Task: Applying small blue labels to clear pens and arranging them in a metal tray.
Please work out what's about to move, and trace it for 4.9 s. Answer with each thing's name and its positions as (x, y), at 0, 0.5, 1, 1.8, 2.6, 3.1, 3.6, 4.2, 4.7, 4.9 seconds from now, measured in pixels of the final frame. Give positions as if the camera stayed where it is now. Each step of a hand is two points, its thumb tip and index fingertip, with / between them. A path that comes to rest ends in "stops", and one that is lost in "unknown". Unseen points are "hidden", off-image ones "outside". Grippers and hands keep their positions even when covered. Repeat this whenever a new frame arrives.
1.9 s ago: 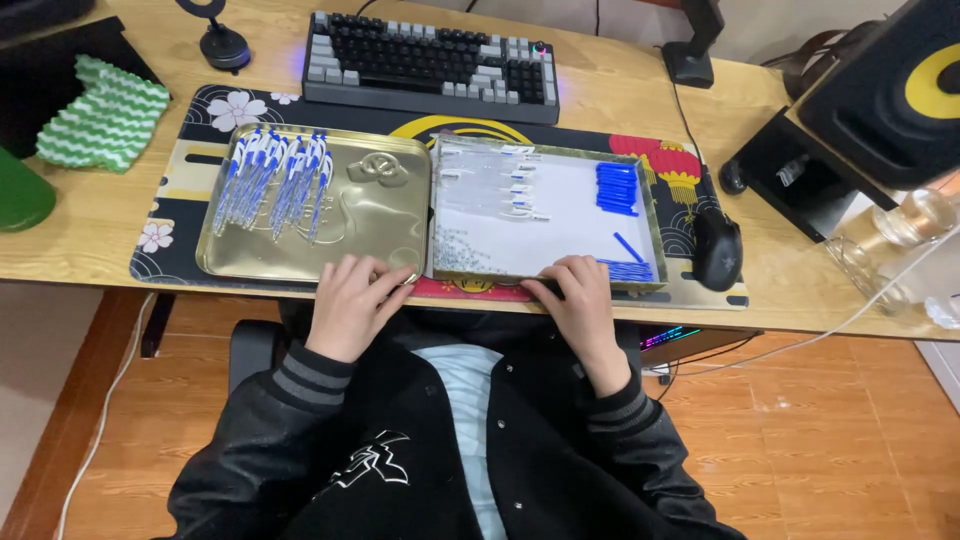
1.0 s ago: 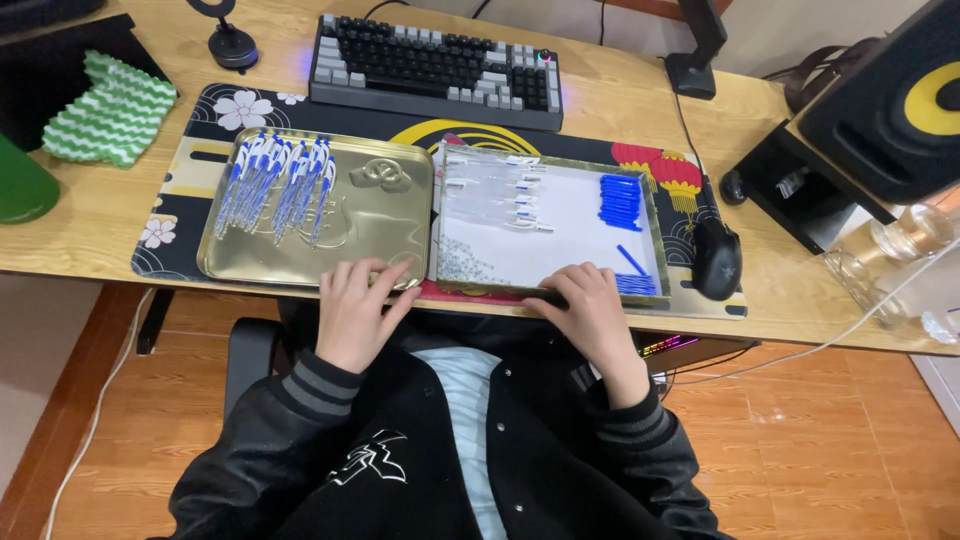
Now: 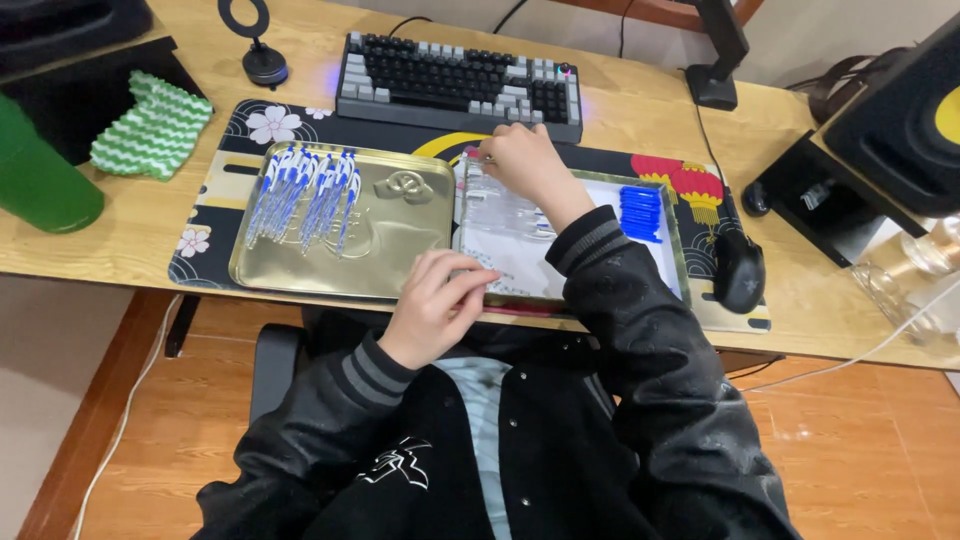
clear pen barrel with white clip: hidden hidden hidden (495, 283) (496, 294) (503, 300) (504, 307) (489, 305) (499, 324) (498, 323)
left hand: (480, 285)/(494, 277) (477, 281)/(493, 271) (485, 270)/(479, 226) (476, 302)/(496, 284) (478, 311)/(497, 292) (481, 316)/(500, 298) (485, 322)/(506, 303) (487, 320)/(499, 296) (498, 336)/(507, 319) (495, 332)/(504, 315)
right hand: (487, 168)/(483, 160) (488, 159)/(485, 153) (471, 256)/(455, 235) (499, 292)/(485, 268) (490, 280)/(488, 273) (501, 272)/(494, 259) (513, 275)/(505, 267) (566, 272)/(564, 266) (536, 307)/(525, 303) (535, 309)/(525, 302)

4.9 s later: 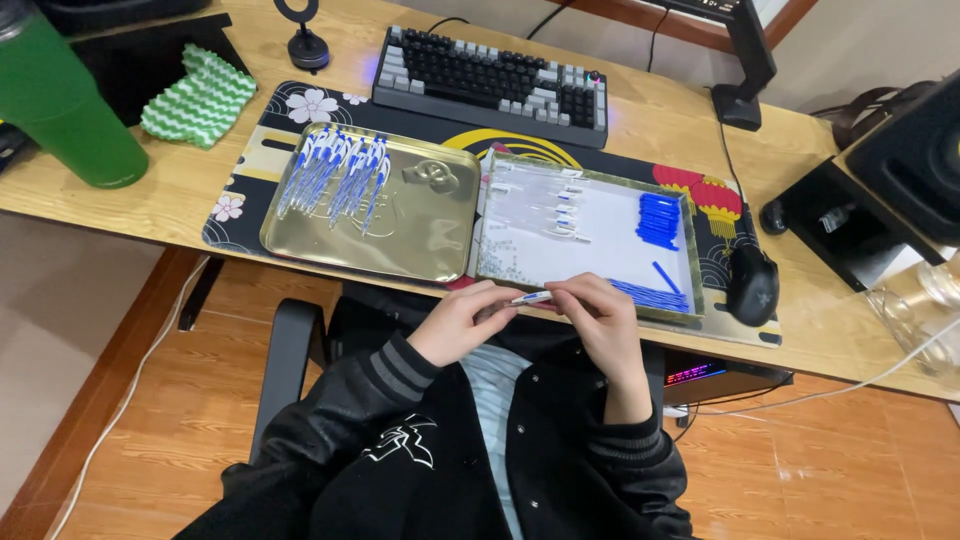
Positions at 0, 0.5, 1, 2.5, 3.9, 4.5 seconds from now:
thin blue ink refill: hidden hidden hidden hidden (588, 283) (546, 308)
right hand: (556, 290)/(547, 282) (556, 297)/(546, 290) (558, 291)/(545, 288) (609, 279)/(597, 261) (591, 285)/(582, 280) (556, 308)/(547, 308)

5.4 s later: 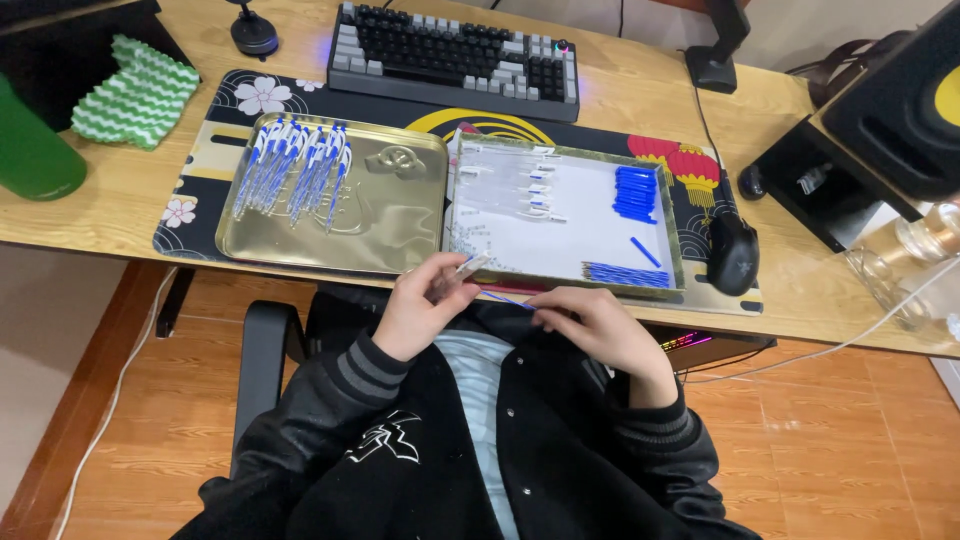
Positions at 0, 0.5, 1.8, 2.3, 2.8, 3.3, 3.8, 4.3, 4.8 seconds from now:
clear pen barrel with white clip: (459, 273) (499, 304) (492, 296) stops
thin blue ink refill: (513, 301) (577, 266) (580, 275) (559, 283) (554, 281) hidden hidden hidden hidden
left hand: (474, 289)/(468, 265) (496, 309)/(502, 296) (492, 302)/(496, 289) stops
right hand: (542, 314)/(526, 308) (543, 288)/(545, 273) (539, 283)/(542, 275) (534, 289)/(525, 283) (532, 286)/(519, 294) (575, 218)/(564, 202) (540, 232)/(543, 227) (539, 232)/(541, 226) (539, 229)/(539, 220)

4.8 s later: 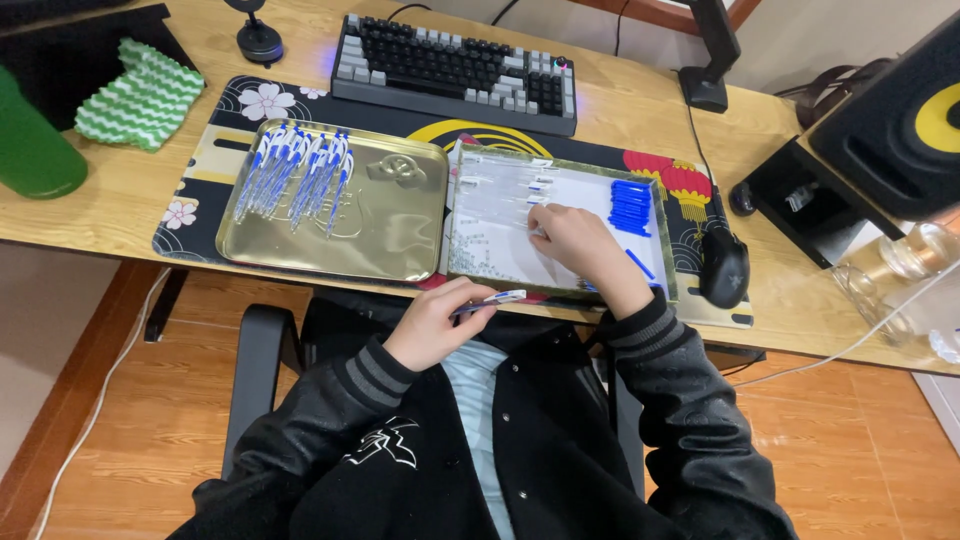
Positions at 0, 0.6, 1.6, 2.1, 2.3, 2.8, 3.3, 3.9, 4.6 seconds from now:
clear pen barrel with white clip: (492, 300) (469, 281) (445, 188) (447, 204) (450, 204) (452, 211) (453, 214) (466, 226) (463, 221)
left hand: (491, 310)/(496, 297) (482, 292)/(487, 269) (448, 204)/(451, 181) (449, 220)/(454, 199) (452, 221)/(459, 198) (453, 225)/(464, 199) (454, 227)/(466, 201) (466, 237)/(489, 194) (463, 235)/(485, 193)
right hand: (537, 239)/(537, 231) (535, 239)/(541, 234) (528, 236)/(536, 231) (608, 276)/(611, 267) (610, 277)/(610, 274) (615, 258)/(618, 248) (614, 277)/(616, 270) (607, 275)/(604, 268) (625, 277)/(619, 272)

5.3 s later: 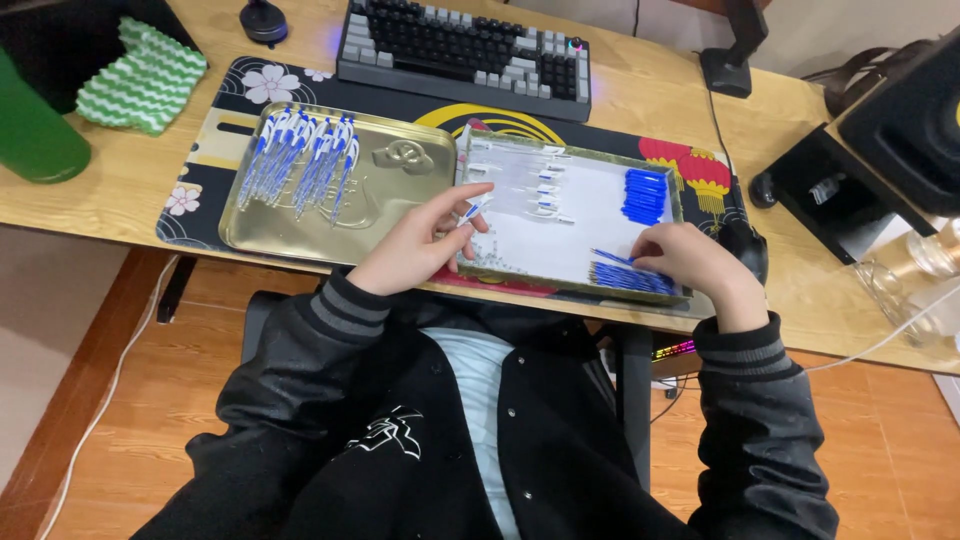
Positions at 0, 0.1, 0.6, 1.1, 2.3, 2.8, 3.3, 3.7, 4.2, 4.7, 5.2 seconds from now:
clear pen barrel with white clip: (465, 216) (468, 218) (467, 219) (468, 218) (509, 290) (502, 287) (499, 287) (497, 283) (497, 282) (508, 275) (510, 261)
left hand: (466, 231)/(490, 187) (467, 232)/(491, 188) (466, 235)/(490, 190) (466, 233)/(492, 190) (535, 299)/(541, 283) (522, 293)/(531, 277) (521, 286)/(529, 275) (522, 288)/(525, 272) (521, 287)/(523, 274) (522, 291)/(527, 265) (496, 262)/(503, 255)
right hand: (633, 268)/(634, 264) (633, 272)/(636, 269) (632, 272)/(630, 262) (630, 269)/(632, 265) (557, 278)/(563, 266) (560, 279)/(566, 270) (546, 284)/(551, 269) (547, 277)/(547, 268) (550, 273)/(559, 254) (539, 272)/(547, 272) (548, 265)/(551, 264)

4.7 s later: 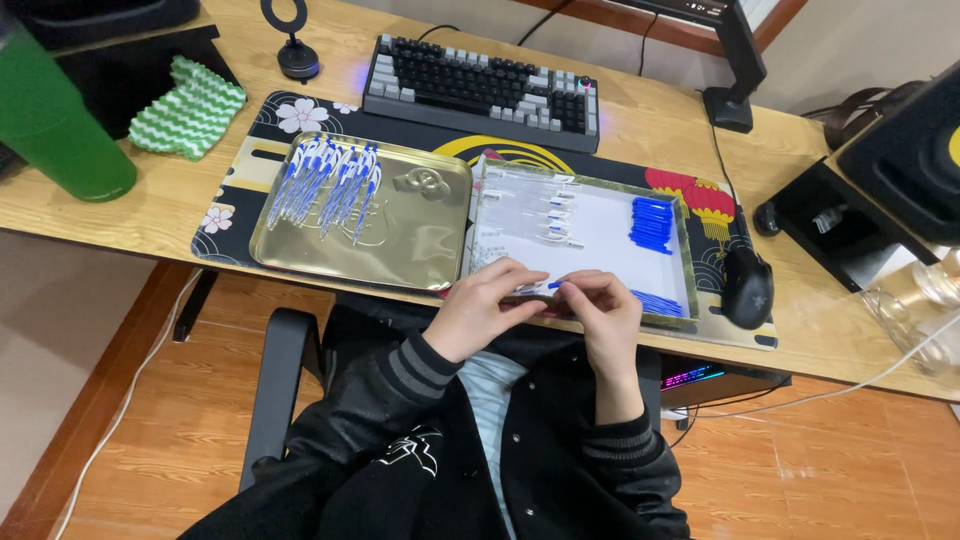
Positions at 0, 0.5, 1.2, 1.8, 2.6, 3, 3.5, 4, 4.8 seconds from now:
clear pen barrel with white clip: (528, 289) (529, 276) (526, 267) (538, 278) (539, 286) (541, 283) (542, 283) (543, 281) (307, 160)
left hand: (541, 305)/(546, 279) (517, 276)/(523, 270) (510, 268)/(519, 260) (523, 280)/(533, 273) (528, 288)/(542, 272) (527, 282)/(536, 275) (532, 282)/(543, 267) (530, 280)/(538, 273) (320, 182)/(322, 174)
right hand: (558, 287)/(564, 287) (566, 280)/(569, 280) (569, 289)/(559, 267) (602, 281)/(569, 261) (583, 290)/(547, 279) (605, 280)/(553, 262) (589, 280)/(548, 274) (586, 278)/(544, 272) (582, 280)/(551, 269)

